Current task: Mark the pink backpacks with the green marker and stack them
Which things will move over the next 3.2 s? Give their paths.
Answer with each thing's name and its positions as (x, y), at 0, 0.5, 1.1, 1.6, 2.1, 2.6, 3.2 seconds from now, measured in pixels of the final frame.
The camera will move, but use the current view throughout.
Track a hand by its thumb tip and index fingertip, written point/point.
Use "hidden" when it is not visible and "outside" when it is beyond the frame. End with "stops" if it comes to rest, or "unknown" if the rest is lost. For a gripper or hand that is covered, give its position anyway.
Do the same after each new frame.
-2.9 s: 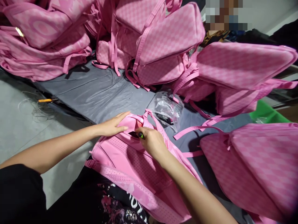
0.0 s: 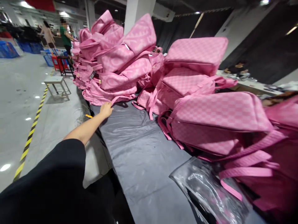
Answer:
green marker: hidden hidden (164, 137) (157, 114) (148, 148) (118, 150) (110, 153)
pink backpack: (129, 47) (129, 47) (129, 54) (131, 66) (127, 87) stops
stack of pink backpacks: (119, 84) (119, 84) (123, 92) (122, 111) (116, 118) (112, 118) (112, 118)
left hand: (113, 109)/(112, 104) (94, 106)/(94, 100) (101, 111)/(100, 109) (105, 133)/(104, 134) (98, 146)/(96, 146) (103, 139)/(102, 138) (102, 141)/(102, 139)

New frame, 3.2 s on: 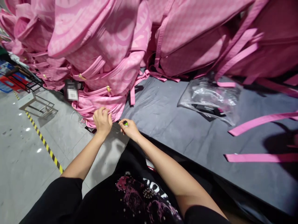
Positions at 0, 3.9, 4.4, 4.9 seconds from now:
green marker: (125, 124) (170, 108) stops
right hand: (121, 123)/(119, 124) outside outside (198, 166)/(201, 153)

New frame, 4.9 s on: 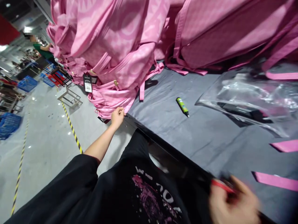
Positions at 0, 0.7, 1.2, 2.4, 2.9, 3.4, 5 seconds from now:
pink backpack: (114, 28) (114, 28) (114, 28) (114, 28) (114, 28) (114, 28) (159, 86)
small red lighter: (223, 186) (129, 110) (129, 109) hidden hidden hidden hidden
left hand: (124, 109)/(125, 109) (123, 110)/(126, 109) (123, 110)/(126, 110) (129, 142)/(127, 143) (126, 142)/(124, 142) (115, 76)/(105, 65) (90, 89)/(101, 83)
right hand: (198, 168)/(208, 157) (128, 111)/(128, 107) (127, 110)/(127, 107) outside outside unknown

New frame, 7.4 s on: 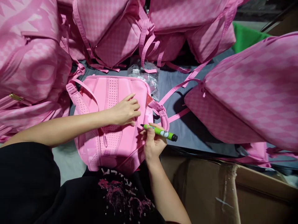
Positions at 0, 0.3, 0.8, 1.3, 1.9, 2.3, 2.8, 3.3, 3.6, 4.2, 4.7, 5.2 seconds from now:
green marker: (159, 132) (143, 124) (133, 122) (138, 121) (132, 129) (118, 150) (75, 215) hidden hidden hidden (119, 115) (135, 114)
pink backpack: (114, 123) (111, 120) (109, 121) (109, 118) (113, 131) (98, 127) (94, 147) (118, 158) (125, 176) (126, 155) (127, 149) (131, 148)
left hand: (135, 123)/(134, 116) (135, 122)/(131, 120) (134, 119)/(130, 119) (133, 120)/(129, 120) (134, 121)/(133, 118) (127, 122)/(131, 115) (122, 142)/(124, 135) (117, 116)/(125, 86) (118, 131)/(129, 92) (123, 115)/(134, 87) (122, 118)/(137, 91) (122, 114)/(137, 91)
right hand: (149, 127)/(149, 125) (142, 123)/(142, 123) (140, 122)/(140, 123) (140, 122)/(139, 123) (141, 122)/(143, 123) unknown

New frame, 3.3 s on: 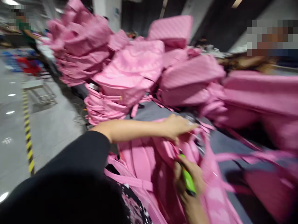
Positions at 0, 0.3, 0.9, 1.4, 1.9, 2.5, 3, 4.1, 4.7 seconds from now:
green marker: (187, 177) (200, 186) (204, 157) (191, 151) (191, 152) (189, 147) (188, 149) (189, 155) (186, 154)
pink backpack: (168, 174) (177, 189) (176, 179) (174, 176) (175, 178) (175, 179) (177, 180) (171, 171) (170, 171)
left hand: (178, 143)/(198, 128) (173, 154)/(205, 133) (180, 145)/(204, 132) (174, 148)/(203, 136) (174, 145)/(201, 136) (176, 144)/(199, 134) (172, 142)/(195, 134) (171, 140)/(185, 128) (170, 141)/(184, 128)
right hand: (176, 163)/(175, 160) (186, 171)/(188, 162) (189, 153)/(202, 146) (186, 153)/(193, 141) (183, 154)/(194, 142) (182, 149)/(192, 140) (182, 151)/(192, 141) (182, 152)/(178, 149) (182, 153)/(174, 148)

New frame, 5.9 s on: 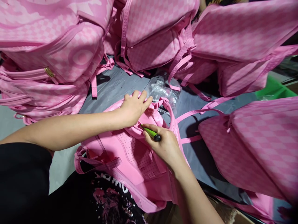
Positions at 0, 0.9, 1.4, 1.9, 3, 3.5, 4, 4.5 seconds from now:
green marker: (151, 133) (115, 143) (118, 138) (118, 134) (113, 130) (114, 130) (116, 130) (109, 137)
pink backpack: (135, 154) (135, 164) (136, 162) (137, 159) (132, 154) (132, 154) (131, 154) (132, 151)
left hand: (137, 115)/(150, 97) (101, 128)/(115, 97) (100, 130)/(114, 99) (98, 123)/(111, 101) (98, 119)/(106, 97) (102, 119)/(108, 95) (100, 119)/(108, 96) (97, 119)/(108, 97)
right hand: (145, 131)/(140, 125) (109, 144)/(108, 141) (111, 137)/(110, 134) (112, 134)/(110, 132) (107, 131)/(106, 125) (108, 129)/(107, 124) (109, 129)/(109, 124) (102, 135)/(100, 132)

